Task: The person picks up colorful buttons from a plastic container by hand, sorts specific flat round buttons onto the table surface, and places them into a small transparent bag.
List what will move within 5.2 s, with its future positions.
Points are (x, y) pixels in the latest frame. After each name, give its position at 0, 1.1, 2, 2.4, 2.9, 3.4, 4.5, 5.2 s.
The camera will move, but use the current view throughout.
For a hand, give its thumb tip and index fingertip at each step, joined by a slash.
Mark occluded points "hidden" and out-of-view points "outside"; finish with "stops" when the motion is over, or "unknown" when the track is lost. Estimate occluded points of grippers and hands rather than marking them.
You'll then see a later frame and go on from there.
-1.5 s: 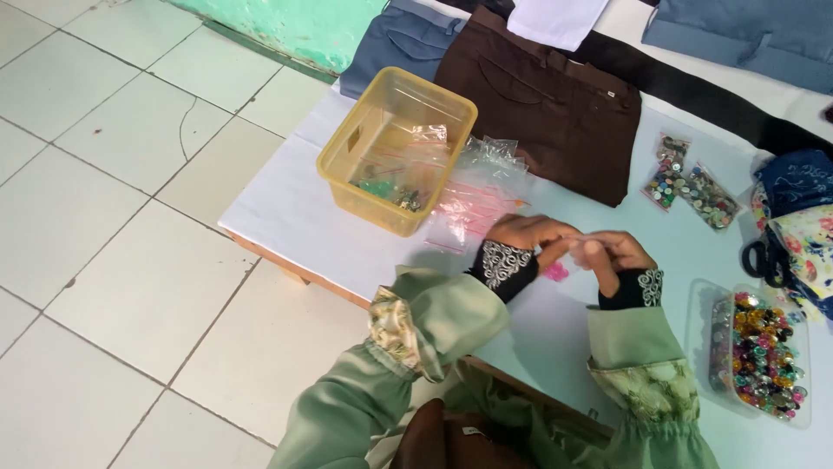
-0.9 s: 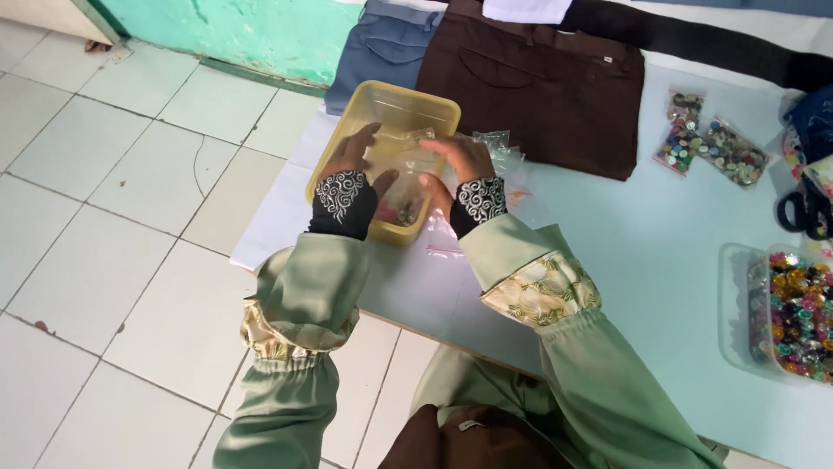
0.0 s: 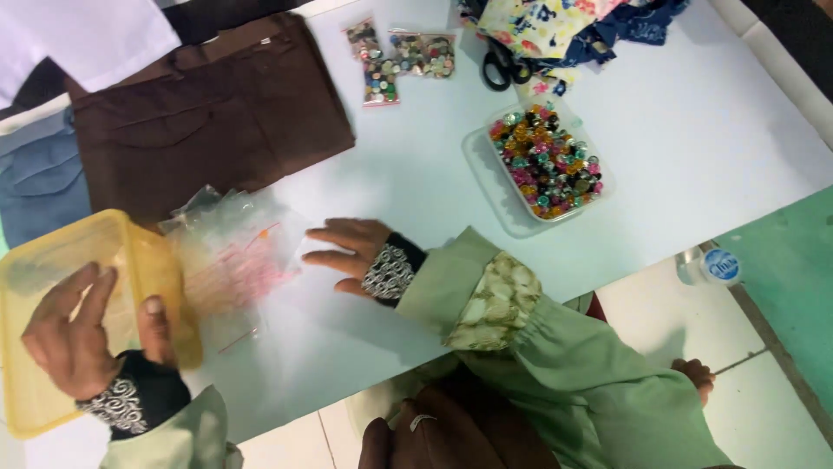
left hand: (154, 291)/(114, 275) (511, 165)/(520, 149) (527, 170)/(519, 156) (501, 148)/(488, 142) (530, 149)/(526, 142) (494, 159)/(487, 143) (403, 195)/(388, 171) (483, 142)/(486, 137)
right hand: (332, 292)/(309, 257) (536, 158)/(537, 140) (525, 160)/(530, 161) (517, 146)/(519, 152) (537, 153)/(535, 138) (533, 138)/(533, 133) (427, 206)/(424, 191) (502, 155)/(506, 135)

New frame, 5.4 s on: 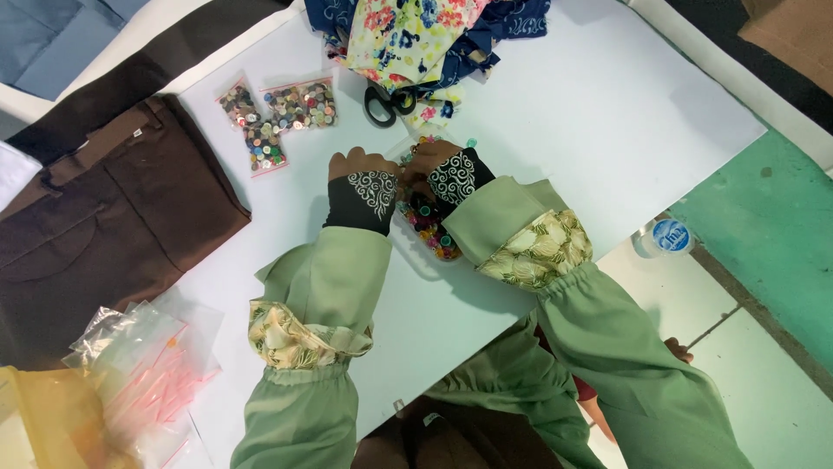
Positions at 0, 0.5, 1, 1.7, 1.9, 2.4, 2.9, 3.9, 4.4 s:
bunch of orange round buttons: hidden hidden (300, 275) (317, 279) (322, 280) (293, 281) (302, 280) (317, 278) (317, 278)
left hand: (389, 183)/(384, 183) (406, 187)/(411, 173) (407, 195)/(408, 177) (300, 272)/(295, 260) (296, 273)/(296, 262) (287, 268)/(287, 253) (300, 267)/(297, 258) (436, 213)/(432, 220) (440, 245)/(436, 224)
right hand: (404, 184)/(417, 174) (442, 175)/(426, 168) (411, 190)/(425, 179) (327, 269)/(317, 265) (325, 268)/(318, 263) (290, 296)/(289, 286) (284, 306)/(303, 306) (470, 217)/(462, 204) (453, 214)/(446, 210)

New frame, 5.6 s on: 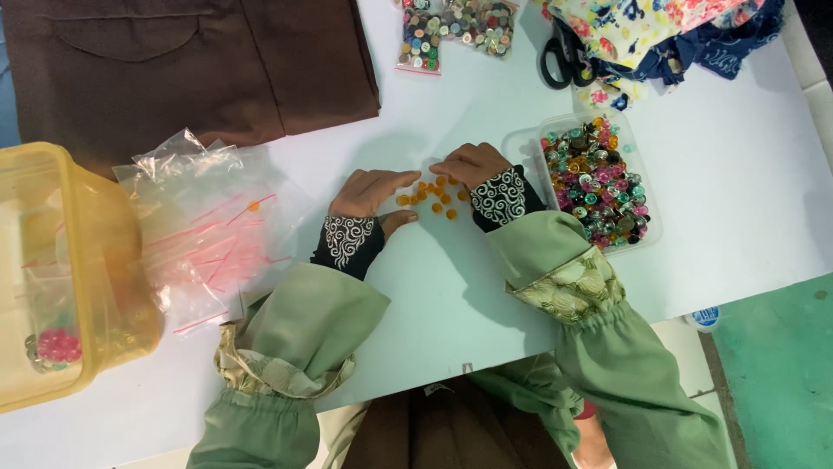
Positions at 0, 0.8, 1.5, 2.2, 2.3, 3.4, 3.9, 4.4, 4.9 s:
bunch of orange round buttons: (433, 197) (422, 196) (419, 192) (423, 195) (424, 195) (416, 201) (415, 201) (459, 181) (459, 181)
left hand: (418, 197)/(412, 175) (417, 211)/(411, 175) (423, 210)/(409, 176) (419, 213)/(415, 172) (419, 207)/(414, 173) (428, 206)/(406, 168) (419, 215)/(413, 163) (384, 185)/(395, 147) (410, 184)/(423, 157)
right hand: (448, 179)/(435, 165) (457, 191)/(450, 180) (438, 210)/(437, 200) (447, 191)/(450, 194) (450, 186)/(450, 189) (415, 195)/(411, 188) (418, 202)/(422, 189) (395, 207)/(397, 204) (436, 249)/(442, 249)

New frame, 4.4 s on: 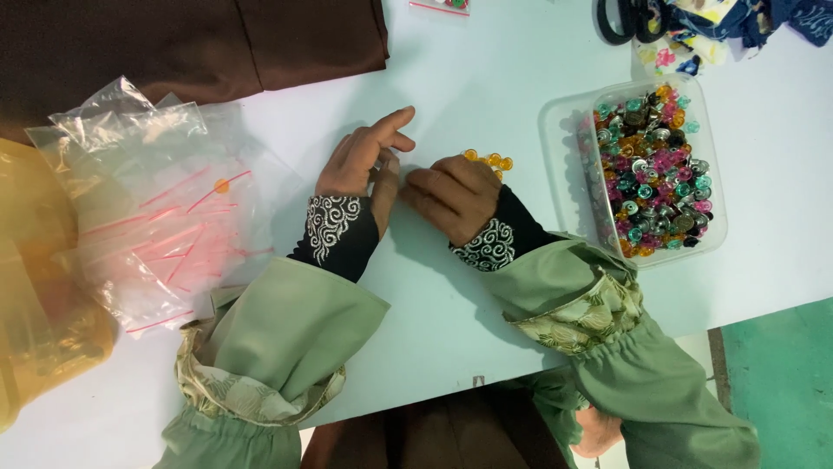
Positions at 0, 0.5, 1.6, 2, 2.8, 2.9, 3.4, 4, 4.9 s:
teal button: hidden hidden (721, 143) (673, 124) hidden hidden hidden hidden hidden
single orange button: (221, 186) (221, 186) (221, 186) (221, 186) (221, 186) (221, 186) (221, 186) (221, 171) (221, 149)
left hand: (388, 160)/(407, 113) (423, 162)/(443, 129) (644, 204)/(648, 198) (702, 202)/(712, 188) (687, 209)/(696, 196) (701, 202)/(715, 188) (641, 212)/(668, 204) (298, 170)/(269, 122) (220, 169)/(168, 115)
right hand: (400, 191)/(404, 188) (449, 254)/(456, 253) (736, 164)/(734, 155) (680, 118)/(679, 116) (714, 130)/(706, 116) (697, 134)/(707, 110) (714, 142)/(726, 115) (569, 171)/(573, 139) (246, 141)/(219, 134)

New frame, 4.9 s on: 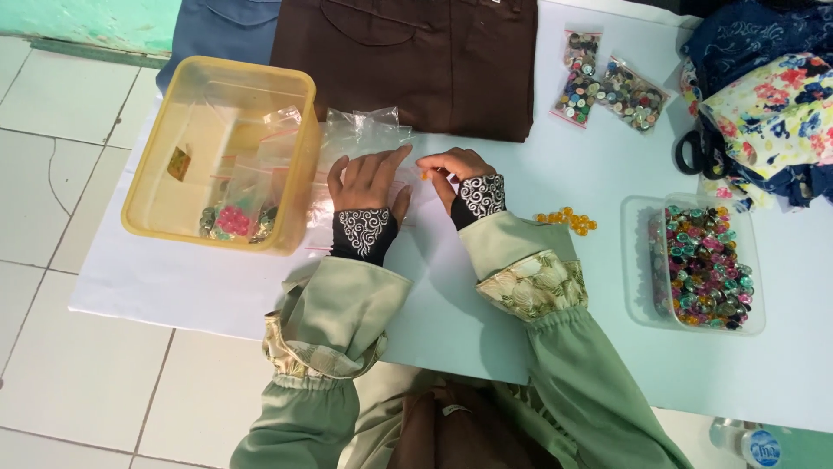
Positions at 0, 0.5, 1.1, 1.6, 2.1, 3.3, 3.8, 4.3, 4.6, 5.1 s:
small transparent zip bag: hidden (454, 198) (546, 213) (555, 200) (570, 204) (562, 210) (567, 202) (568, 210) stops
left hand: (407, 188)/(409, 146) (460, 196)/(448, 188) (554, 201)/(550, 189) (554, 198)/(544, 187) (548, 188)/(536, 199) (560, 217)/(551, 206) (569, 194)/(554, 201) (563, 211)/(559, 202) (563, 200)/(560, 197) (568, 194)/(561, 203)
right hand: (432, 176)/(421, 167) (459, 209)/(459, 200) (559, 203)/(553, 199) (570, 204)/(573, 191) (579, 200)/(588, 188) (573, 203)/(584, 188) (574, 200)/(583, 189) (571, 212)/(584, 206) (571, 202)/(580, 197) (566, 202)/(576, 194)

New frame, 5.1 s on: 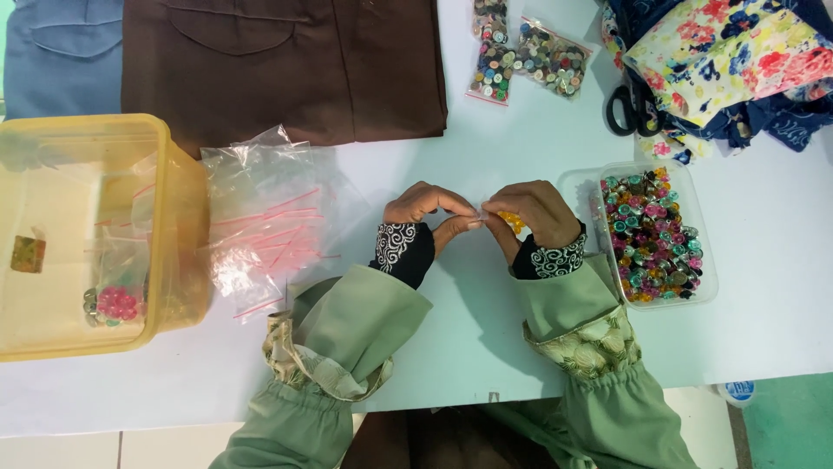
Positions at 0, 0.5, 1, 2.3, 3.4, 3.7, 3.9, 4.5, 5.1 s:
bunch of orange round buttons: (512, 220) (512, 220) (512, 220) (512, 220) (512, 220) (505, 211) (503, 214) (485, 220) hidden
small transparent zip bag: (478, 223) (472, 223) (478, 220) (460, 214) (449, 220) (453, 222) (456, 225) stops
left hand: (473, 209)/(471, 215) (475, 216)/(470, 201) (466, 202)/(481, 202) (473, 225)/(473, 192) (474, 210)/(452, 208) (471, 214)/(457, 209) (470, 217)/(457, 208) (469, 221)/(457, 208) (472, 234)/(462, 213)
right hand: (478, 211)/(485, 203) (478, 207)/(484, 199) (484, 209)/(489, 201) (455, 244)/(457, 220) (498, 210)/(492, 193) (514, 227)/(511, 192) (510, 233)/(505, 201) (504, 226)/(493, 213) (462, 241)/(463, 228)

